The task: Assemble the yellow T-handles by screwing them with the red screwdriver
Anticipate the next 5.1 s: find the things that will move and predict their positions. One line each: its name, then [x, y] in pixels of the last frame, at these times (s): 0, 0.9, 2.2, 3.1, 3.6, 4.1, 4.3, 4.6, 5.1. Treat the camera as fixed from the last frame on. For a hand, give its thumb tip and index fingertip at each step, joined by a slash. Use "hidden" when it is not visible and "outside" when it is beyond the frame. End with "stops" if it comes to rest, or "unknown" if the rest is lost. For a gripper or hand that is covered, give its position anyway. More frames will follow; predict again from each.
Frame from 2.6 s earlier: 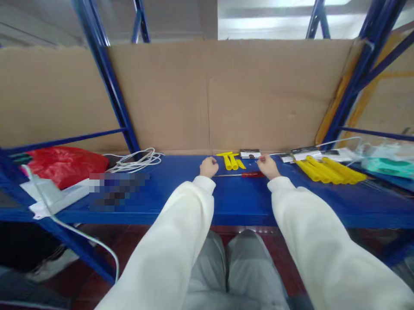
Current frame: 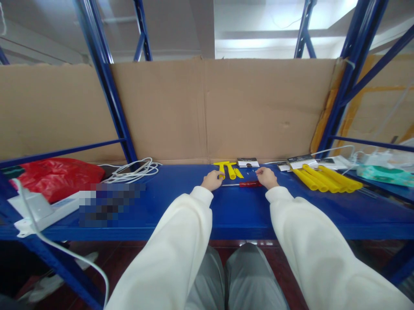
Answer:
yellow T-handle: [318, 176] [312, 171] [227, 164] [230, 171] [223, 171] [223, 174] [223, 174] [221, 176] [201, 170]
black and white packaging card: [303, 162] [303, 162] [218, 155] [224, 158] [221, 163] [219, 168] [218, 169] [217, 169] [218, 163]
left hand: [221, 178]/[225, 175] [223, 180]/[227, 175] [216, 158]/[216, 157] [215, 155]/[220, 158] [204, 151]/[215, 153] [208, 155]/[210, 158] [211, 158]/[209, 157] [205, 158]/[209, 157] [199, 161]/[198, 159]
right hand: [258, 175]/[254, 173] [312, 171]/[310, 170] [226, 165]/[229, 165] [229, 160]/[233, 163] [227, 161]/[234, 169] [227, 163]/[231, 169] [226, 164]/[230, 170] [224, 165]/[228, 171] [228, 154]/[234, 164]

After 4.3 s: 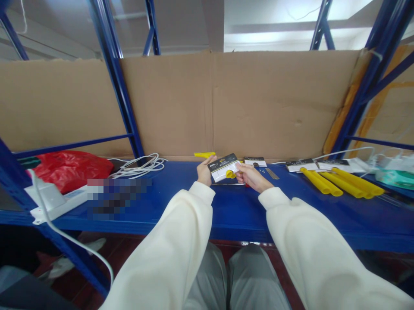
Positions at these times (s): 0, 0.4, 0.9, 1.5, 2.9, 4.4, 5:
yellow T-handle: [228, 173] [226, 174] [206, 168] [211, 171] [213, 178] [207, 186] [207, 187]
black and white packaging card: [224, 167] [222, 167] [224, 162] [254, 161] stops
red-handled screwdriver: [242, 184] [242, 184] [242, 184] [242, 184] [242, 184] [255, 172] [255, 172]
left hand: [216, 156]/[214, 155] [210, 156]/[215, 155] [205, 158]/[203, 156] [210, 162]/[208, 158] [217, 166]/[217, 163] [216, 175]/[218, 171] [216, 177]/[215, 176]
right hand: [232, 162]/[236, 168] [231, 164]/[234, 170] [235, 152]/[241, 163] [257, 158]/[259, 157] [251, 171]/[250, 173] [257, 173]/[257, 171] [258, 174]/[257, 172]

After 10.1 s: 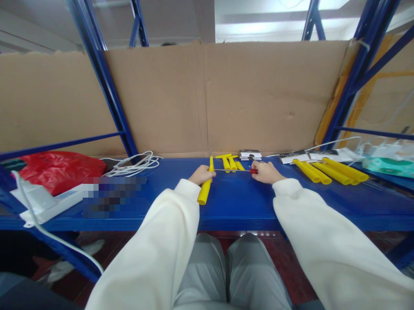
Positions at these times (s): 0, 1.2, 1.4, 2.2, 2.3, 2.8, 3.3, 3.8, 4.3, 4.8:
red-handled screwdriver: [250, 171] [250, 172] [250, 171] [249, 172] [249, 170] [251, 170] [250, 173] [244, 178] [243, 172] [243, 172]
right hand: [254, 173]/[252, 171] [254, 174]/[252, 172] [253, 173]/[252, 172] [254, 174]/[251, 171] [253, 173]/[251, 171] [255, 172]/[251, 170] [256, 174]/[252, 173] [243, 175]/[240, 174] [218, 170]/[216, 171] [219, 169]/[217, 171]

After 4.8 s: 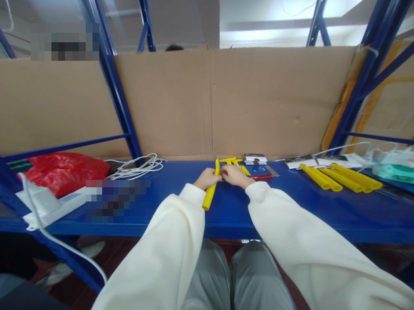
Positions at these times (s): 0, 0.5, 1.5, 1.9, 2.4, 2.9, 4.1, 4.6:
yellow T-handle: [212, 189] [211, 188] [211, 188] [210, 187] [209, 188] [210, 188] [245, 177] [248, 176]
left hand: [219, 179]/[219, 181] [220, 178]/[221, 179] [218, 178]/[219, 178] [216, 177]/[217, 178] [216, 177]/[218, 178] [217, 178]/[218, 179] [252, 165]/[251, 165] [254, 166]/[253, 165]
right hand: [223, 173]/[221, 175] [223, 173]/[221, 175] [228, 172]/[227, 174] [262, 166]/[259, 169] [267, 167]/[265, 169] [266, 168]/[264, 170] [254, 175]/[254, 178] [258, 172]/[255, 177]

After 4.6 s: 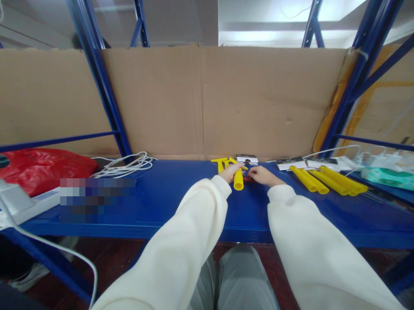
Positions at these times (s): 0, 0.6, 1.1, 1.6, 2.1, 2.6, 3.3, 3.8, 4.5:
yellow T-handle: [239, 177] [197, 176] [197, 186] stops
red-handled screwdriver: [245, 179] [241, 179] [241, 180] [241, 180] [240, 172] stops
left hand: [245, 167]/[244, 166] [202, 161]/[204, 162] [201, 172]/[202, 169] unknown
right hand: [249, 173]/[246, 178] [247, 173]/[243, 177] [252, 168]/[246, 171] [241, 183]/[241, 181] [241, 173]/[245, 174] stops

